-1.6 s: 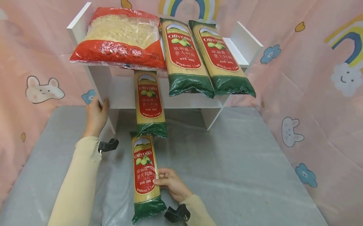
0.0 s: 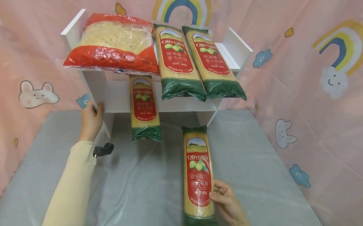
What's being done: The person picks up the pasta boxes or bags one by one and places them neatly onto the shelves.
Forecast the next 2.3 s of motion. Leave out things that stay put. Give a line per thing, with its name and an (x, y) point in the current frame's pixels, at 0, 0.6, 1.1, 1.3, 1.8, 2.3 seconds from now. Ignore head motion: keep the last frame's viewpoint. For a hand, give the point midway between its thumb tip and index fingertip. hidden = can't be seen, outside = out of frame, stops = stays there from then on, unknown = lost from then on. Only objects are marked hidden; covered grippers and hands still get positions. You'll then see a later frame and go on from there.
green and red spaghetti packet: (199, 178) (199, 169) (195, 157) (191, 151) (185, 132) hidden
right hand: (210, 189) (212, 182) (207, 169) (204, 162) (198, 143) unknown

